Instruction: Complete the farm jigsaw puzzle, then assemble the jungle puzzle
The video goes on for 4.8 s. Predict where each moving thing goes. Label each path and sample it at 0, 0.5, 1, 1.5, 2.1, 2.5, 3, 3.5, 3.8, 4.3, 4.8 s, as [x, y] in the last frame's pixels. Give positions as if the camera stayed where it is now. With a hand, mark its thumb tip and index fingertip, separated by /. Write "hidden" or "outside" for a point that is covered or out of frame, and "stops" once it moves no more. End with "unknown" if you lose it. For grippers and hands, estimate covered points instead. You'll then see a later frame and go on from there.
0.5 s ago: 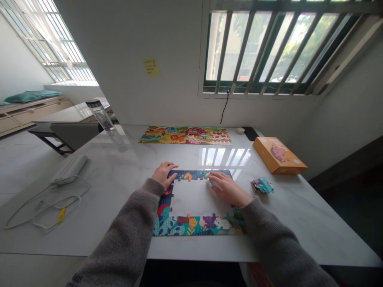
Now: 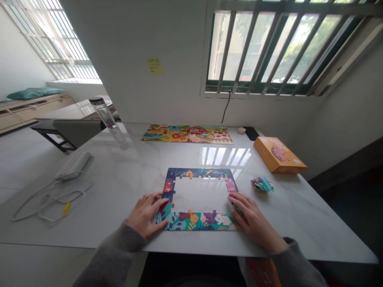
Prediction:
jungle puzzle border: [200, 198] [200, 197] [198, 187] [198, 180] stops
stack of puzzle pieces: [262, 185] [262, 185] [262, 185] [262, 185] [260, 184] [255, 183] [252, 184] [219, 207] [198, 226] stops
left hand: [166, 218]/[168, 200] [163, 227]/[166, 210] [163, 211]/[166, 198] [164, 201]/[167, 190] [162, 197]/[164, 189] [162, 196]/[165, 189] [162, 195]/[165, 188] [175, 188]/[180, 183] [179, 189]/[183, 185] [181, 194]/[186, 191] [182, 196]/[188, 193]
right hand: [233, 211]/[227, 199] [242, 231]/[232, 220] [234, 211]/[225, 205] [231, 201]/[222, 196] [255, 184]/[259, 170] [250, 186]/[250, 173] [247, 189]/[245, 174] [221, 214]/[205, 194] [198, 237]/[181, 220] [241, 191]/[239, 180] [251, 195]/[256, 190]

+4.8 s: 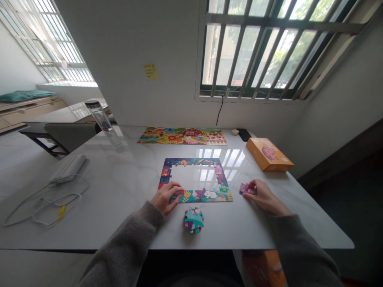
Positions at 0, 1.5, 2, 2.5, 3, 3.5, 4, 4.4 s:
pink-purple puzzle piece: [247, 189] [198, 177] [190, 180] [193, 175] [195, 177] [195, 177] [211, 166] [212, 167]
left hand: [179, 195]/[184, 192] [194, 182]/[195, 171] [187, 184]/[186, 176] [190, 180]/[190, 170] [191, 181]/[193, 171] [190, 181]/[192, 177] [207, 168]/[210, 164] [208, 169]/[209, 167]
right hand: [244, 192]/[249, 188] [202, 173]/[205, 180] [217, 167]/[215, 168] [198, 181]/[193, 172] [200, 181]/[195, 173] [214, 172]/[209, 167] [220, 172]/[215, 170] [218, 173]/[215, 168]

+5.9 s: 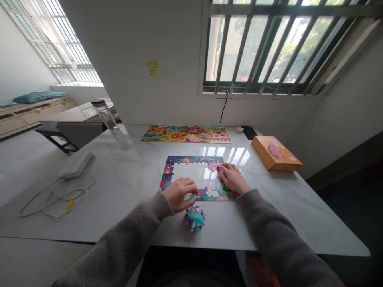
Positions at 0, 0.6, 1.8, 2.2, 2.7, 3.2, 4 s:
teal puzzle piece with purple tab: [195, 217] [196, 218] [200, 173] [199, 172] [200, 175] [199, 175] [202, 181]
left hand: [197, 197]/[196, 197] [192, 228]/[196, 216] [191, 173]/[193, 170] [196, 181]/[197, 169] [193, 175]/[195, 171] [196, 183]/[195, 171] [199, 188]/[197, 176]
right hand: [220, 172]/[217, 167] [220, 173]/[217, 167] [201, 174]/[206, 179] [201, 176]/[205, 182] [202, 176]/[207, 181] [214, 168]/[213, 169] [213, 178]/[209, 176]

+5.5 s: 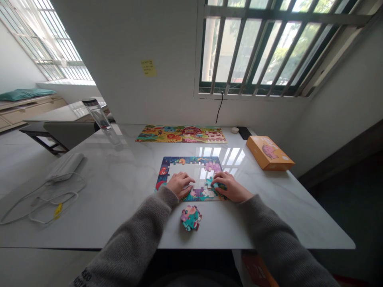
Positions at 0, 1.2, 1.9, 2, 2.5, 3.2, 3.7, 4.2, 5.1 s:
pink and teal puzzle piece: [190, 215] [190, 215] [190, 215] [190, 216] [192, 216] [191, 173] [190, 175] [190, 177] [189, 181]
left hand: [192, 186]/[194, 183] [211, 190]/[214, 187] [178, 175]/[181, 173] [178, 175]/[181, 174] [180, 176]/[182, 176] [188, 175]/[185, 175] [187, 174]/[187, 170] [189, 182]/[190, 170] [189, 188]/[189, 176]
right hand: [216, 188]/[211, 186] [225, 181]/[218, 184] [196, 223]/[188, 213] [194, 232]/[185, 218] [197, 226]/[189, 216] [193, 178]/[191, 168] [192, 178]/[197, 184] [197, 174]/[199, 179] [195, 186]/[191, 180]

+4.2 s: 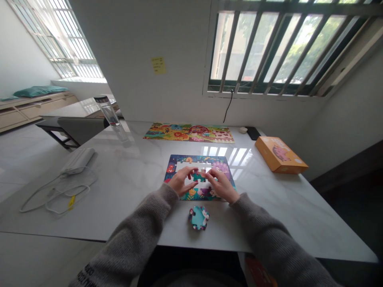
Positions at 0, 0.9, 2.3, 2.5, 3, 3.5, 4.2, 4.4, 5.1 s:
pink and teal puzzle piece: [198, 176] [197, 180] [210, 173] [216, 173] stops
light teal puzzle piece: [198, 216] [198, 216] [198, 216] [198, 216] [198, 216] [198, 216] [198, 216] [198, 216] [202, 197]
left hand: [197, 182]/[198, 169] [196, 187]/[197, 175] [211, 178]/[213, 174] [216, 176]/[218, 173] [216, 176]/[219, 174] [214, 178]/[219, 176] [210, 183]/[210, 183] [199, 210]/[202, 204] [197, 202]/[199, 196]
right hand: [206, 173]/[207, 179] [203, 186]/[199, 179] [229, 175]/[225, 171] [228, 174]/[225, 171] [228, 175]/[224, 170] [226, 175]/[224, 170] [223, 177]/[218, 175] stops

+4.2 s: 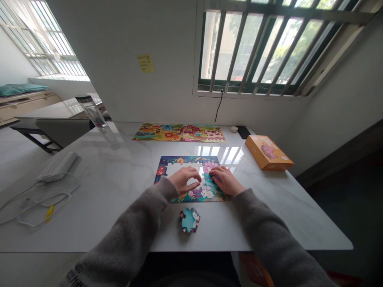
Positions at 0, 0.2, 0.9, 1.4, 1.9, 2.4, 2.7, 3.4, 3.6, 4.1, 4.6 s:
light teal puzzle piece: [189, 218] [189, 218] [192, 199] [200, 173] [202, 174] [201, 173] [200, 173] [200, 183] [200, 181] [202, 174] [203, 177]
left hand: [200, 184]/[200, 184] [189, 212]/[192, 206] [187, 205]/[189, 199] [197, 179]/[195, 177] [198, 179]/[200, 176] [201, 179]/[202, 168] [199, 179]/[199, 171] [197, 188]/[196, 181] [198, 186]/[197, 179] [195, 176]/[198, 171] [199, 183]/[199, 176]
right hand: [214, 177]/[209, 175] [214, 177]/[209, 175] [213, 178]/[208, 175] [210, 170]/[206, 163] [204, 173]/[205, 170] [205, 171]/[205, 166] [208, 170]/[205, 166] [208, 176]/[203, 175] [207, 175]/[203, 173] [203, 176]/[208, 178] [210, 173]/[209, 173]

